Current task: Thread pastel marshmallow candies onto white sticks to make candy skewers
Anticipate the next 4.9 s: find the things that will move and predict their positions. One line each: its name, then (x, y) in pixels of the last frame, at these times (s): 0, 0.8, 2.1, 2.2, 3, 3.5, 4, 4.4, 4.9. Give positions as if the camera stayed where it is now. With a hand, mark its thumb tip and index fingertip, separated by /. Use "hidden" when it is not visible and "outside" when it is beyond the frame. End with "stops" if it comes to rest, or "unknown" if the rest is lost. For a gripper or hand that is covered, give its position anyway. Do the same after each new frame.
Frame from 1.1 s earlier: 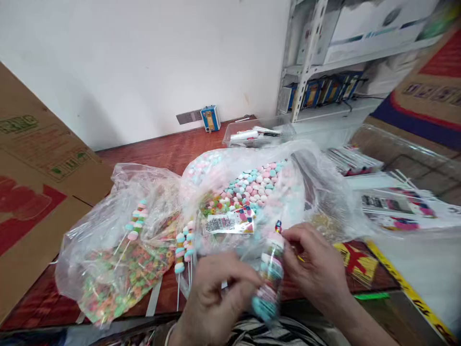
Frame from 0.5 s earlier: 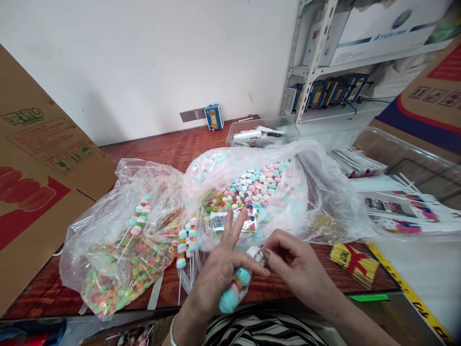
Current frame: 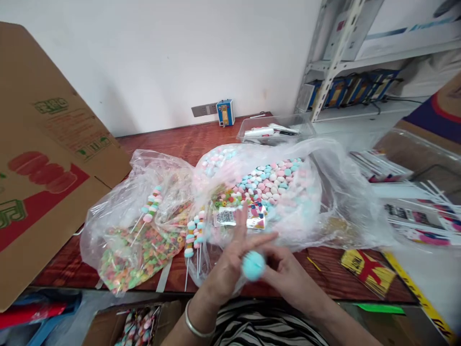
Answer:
clear printed candy wrapper: (238, 217) (238, 217) (237, 214) (246, 215) (244, 229) (240, 226) (240, 229) (236, 231) (235, 230)
left hand: (251, 267)/(270, 231) outside (266, 235)/(269, 225) (242, 217)/(249, 207) (246, 220)/(242, 224) (238, 217)/(238, 222) (246, 225)/(242, 221) (243, 224)/(240, 224) (236, 224)/(233, 225)
right hand: (254, 264)/(258, 268) (235, 253)/(233, 259) (254, 202)/(251, 208) (260, 207)/(258, 214) (265, 224)/(272, 242) (280, 222)/(271, 222) (263, 230)/(258, 235) (262, 230)/(260, 236) (248, 246)/(246, 230)

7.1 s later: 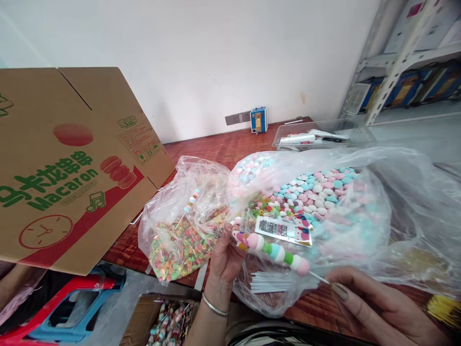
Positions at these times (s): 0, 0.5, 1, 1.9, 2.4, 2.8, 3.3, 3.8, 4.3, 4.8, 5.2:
marshmallow skewer with pink ends and green candy: hidden (277, 256) (275, 253) (281, 247) (282, 244) (283, 244) (289, 243) (290, 239) (285, 243) (290, 241) (287, 240)
clear printed candy wrapper: (230, 234) (235, 234) (246, 222) (264, 219) (264, 220) (269, 220) (273, 217) (279, 221) (268, 222) (277, 219) (276, 219)
left hand: (229, 229)/(228, 230) (238, 229)/(238, 229) (247, 214)/(251, 211) (270, 215)/(274, 215) (272, 215)/(278, 219) (272, 215)/(281, 220) (294, 231)/(292, 221) (300, 234)/(305, 231) (277, 213)/(277, 209) (281, 217)/(284, 213) (285, 222)/(283, 209)

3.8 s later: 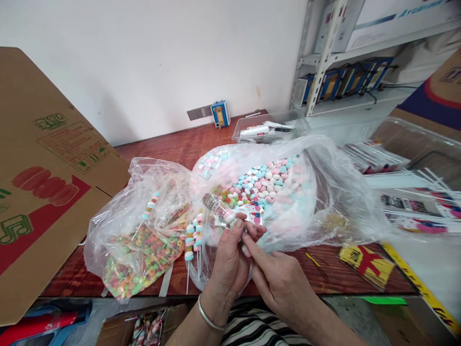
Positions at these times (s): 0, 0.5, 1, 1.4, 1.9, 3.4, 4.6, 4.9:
left hand: (242, 221)/(246, 218) (222, 206)/(225, 202) (226, 209)/(231, 204) (226, 213)/(228, 201) (235, 214)/(237, 205) (222, 212)/(226, 208) (233, 204)/(237, 202) (228, 203)/(232, 205)
right hand: (254, 263)/(241, 235) (256, 266)/(255, 249) (260, 260)/(256, 256) (257, 252)/(256, 270) (255, 260)/(246, 237) (263, 258)/(255, 269) (260, 254)/(254, 263) (258, 256)/(254, 272)

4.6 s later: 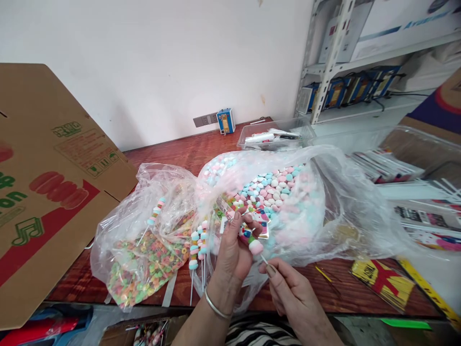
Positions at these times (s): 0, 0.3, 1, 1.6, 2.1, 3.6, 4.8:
marshmallow skewer with pink ends and green candy: (245, 232) (244, 237) (250, 233) (250, 233) (249, 235) (258, 245) (243, 230)
clear printed candy wrapper: (233, 215) (232, 218) (240, 216) (237, 215) (235, 216) (253, 221) (234, 212)
left hand: (239, 213)/(244, 211) (234, 212)/(239, 214) (243, 216)/(252, 220) (243, 219)/(242, 213) (240, 216)/(241, 215) (260, 222)/(265, 226) (235, 215)/(245, 210)
right hand: (267, 266)/(261, 275) (265, 268)/(261, 286) (269, 269)/(263, 273) (271, 270)/(267, 275) (271, 273)/(263, 265) (268, 245)/(265, 251) (267, 274)/(259, 272)

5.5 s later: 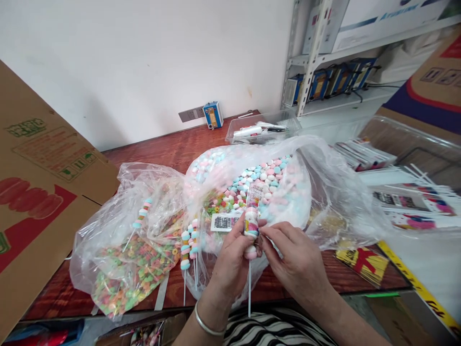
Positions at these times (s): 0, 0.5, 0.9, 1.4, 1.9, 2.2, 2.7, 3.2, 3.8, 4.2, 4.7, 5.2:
marshmallow skewer with pink ends and green candy: (251, 232) (256, 229) (256, 225) (241, 225) (234, 231) (233, 225) (236, 224) (240, 225) (240, 228) (236, 225) (238, 225) (241, 222)
clear printed candy wrapper: (252, 210) (258, 212) (260, 208) (230, 209) (218, 213) (221, 211) (223, 212) (228, 213) (231, 215) (226, 215) (228, 215) (234, 212)
left hand: (256, 236)/(259, 215) (265, 238)/(254, 211) (265, 238)/(257, 211) (239, 218)/(234, 210) (222, 203)/(226, 206) (233, 207)/(238, 211) (224, 207)/(227, 200) (240, 213)/(250, 214) (235, 206)/(242, 211) (218, 198)/(220, 191) (213, 197)/(226, 191) (234, 200)/(240, 202)
right hand: (263, 234)/(258, 235) (265, 232)/(265, 240) (264, 236)/(261, 243) (262, 265)/(259, 269) (264, 259)/(257, 274) (257, 259)/(258, 275) (264, 261)/(260, 251) (259, 253)/(259, 265) (259, 264)/(254, 259) (264, 259)/(258, 270) (264, 259)/(262, 276) (261, 254)/(259, 246)

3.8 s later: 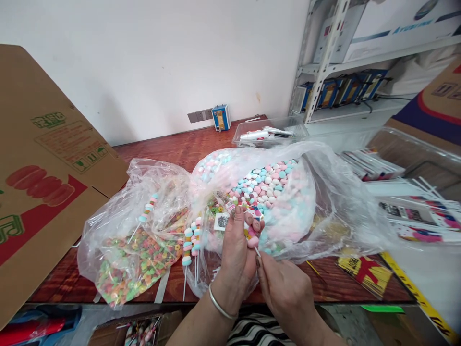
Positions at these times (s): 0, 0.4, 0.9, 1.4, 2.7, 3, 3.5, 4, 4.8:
marshmallow skewer with pink ends and green candy: (244, 227) (240, 224) (242, 224) (245, 221) (246, 218) (248, 217) (246, 226) (249, 211) (268, 212)
clear printed candy wrapper: (236, 213) (232, 213) (234, 213) (239, 211) (238, 208) (240, 208) (240, 215) (246, 202) (270, 202)
left hand: (241, 205)/(247, 211) (225, 196)/(226, 190) (220, 195)/(232, 191) (241, 199)/(245, 203) (252, 205)/(256, 202) (227, 197)/(238, 189) (233, 196)/(242, 194) (261, 221)/(263, 220) (271, 232)/(267, 214)
right hand: (261, 263)/(256, 258) (267, 259)/(260, 270) (267, 259)/(263, 275) (264, 254)/(262, 247) (269, 253)/(261, 254) (274, 255)/(268, 254) (266, 264)/(263, 254) (275, 247)/(271, 243) (278, 230)/(273, 229)

